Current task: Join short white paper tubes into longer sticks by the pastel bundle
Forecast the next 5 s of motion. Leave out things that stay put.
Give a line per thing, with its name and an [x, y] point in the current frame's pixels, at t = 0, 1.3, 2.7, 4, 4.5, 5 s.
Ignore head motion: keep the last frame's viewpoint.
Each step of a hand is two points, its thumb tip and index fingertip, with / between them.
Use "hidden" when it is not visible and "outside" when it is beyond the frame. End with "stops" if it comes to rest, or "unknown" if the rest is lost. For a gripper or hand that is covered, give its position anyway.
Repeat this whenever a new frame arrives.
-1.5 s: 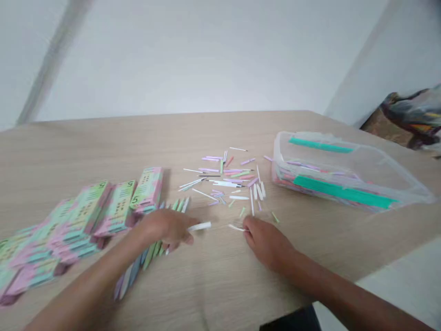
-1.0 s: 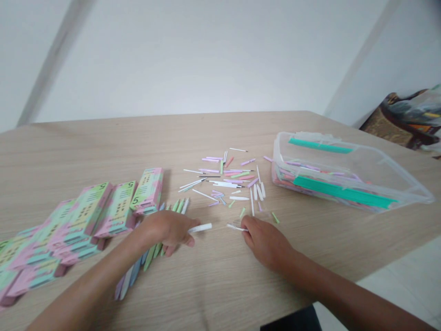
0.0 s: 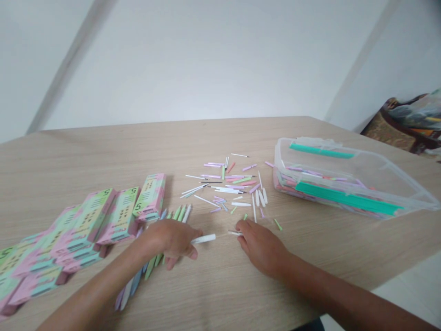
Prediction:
thin short white tube: [235, 234] [231, 227] [234, 219] [243, 218] hidden hidden
left hand: [190, 256]/[202, 245] [186, 253]/[202, 242] [183, 255]/[203, 244] [176, 261]/[205, 240] [180, 262]/[203, 244] [171, 266]/[204, 242]
right hand: [243, 239]/[240, 236] [234, 227]/[233, 228] [238, 222]/[238, 222] [245, 213]/[242, 210] [238, 224]/[236, 225] [233, 223]/[235, 224]

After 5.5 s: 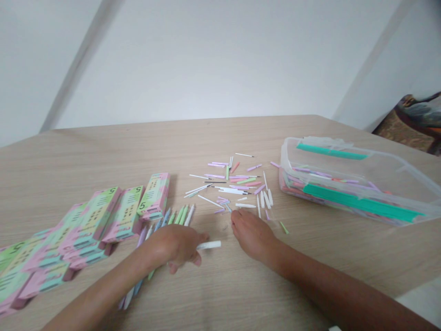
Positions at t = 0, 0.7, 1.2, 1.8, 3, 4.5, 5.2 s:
thin short white tube: hidden [245, 227] [247, 225] [243, 227] [245, 230] [238, 227] [232, 229]
right hand: [236, 225]/[234, 226] [254, 227]/[249, 229] [251, 228]/[249, 227] [249, 228]/[248, 227] [251, 232]/[249, 231] [244, 229]/[242, 227] [238, 229]/[237, 230]

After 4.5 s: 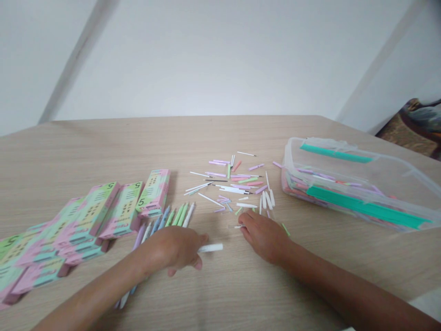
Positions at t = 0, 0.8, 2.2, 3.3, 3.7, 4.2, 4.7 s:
thin short white tube: [238, 227] [233, 229] [249, 210] hidden hidden hidden hidden
left hand: [184, 266]/[207, 247] [184, 263]/[208, 251] [184, 261]/[207, 244] [186, 259]/[208, 242] [186, 258]/[206, 243] [188, 256]/[208, 240] [195, 249]/[211, 231]
right hand: [244, 229]/[242, 228] [238, 229]/[238, 231] [254, 213]/[246, 205] [261, 185]/[257, 185] [252, 179]/[249, 182] [277, 193]/[273, 195] [283, 205]/[280, 206]

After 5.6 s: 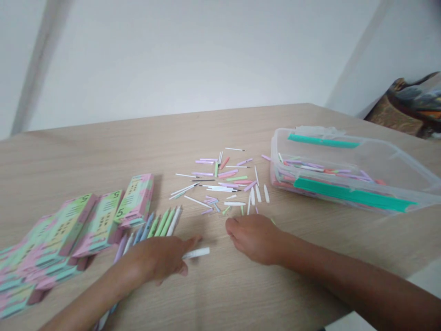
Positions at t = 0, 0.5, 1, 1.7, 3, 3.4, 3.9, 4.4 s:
thin short white tube: hidden [241, 223] [240, 238] [236, 242] [234, 240] stops
right hand: [236, 233]/[235, 231] [248, 225]/[244, 225] [245, 239]/[243, 241] [241, 241]/[241, 243] [238, 240]/[239, 241] [237, 240]/[238, 241] [242, 244]/[240, 240] [241, 240]/[242, 239]

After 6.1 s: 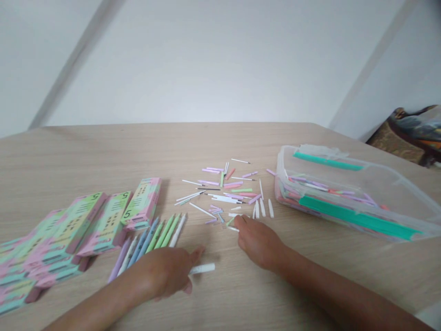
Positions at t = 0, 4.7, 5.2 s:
left hand: [179, 293]/[202, 249] [163, 286]/[202, 247] [174, 297]/[205, 249]
right hand: [244, 235]/[238, 232] [326, 173]/[330, 175] [227, 252]/[228, 255]

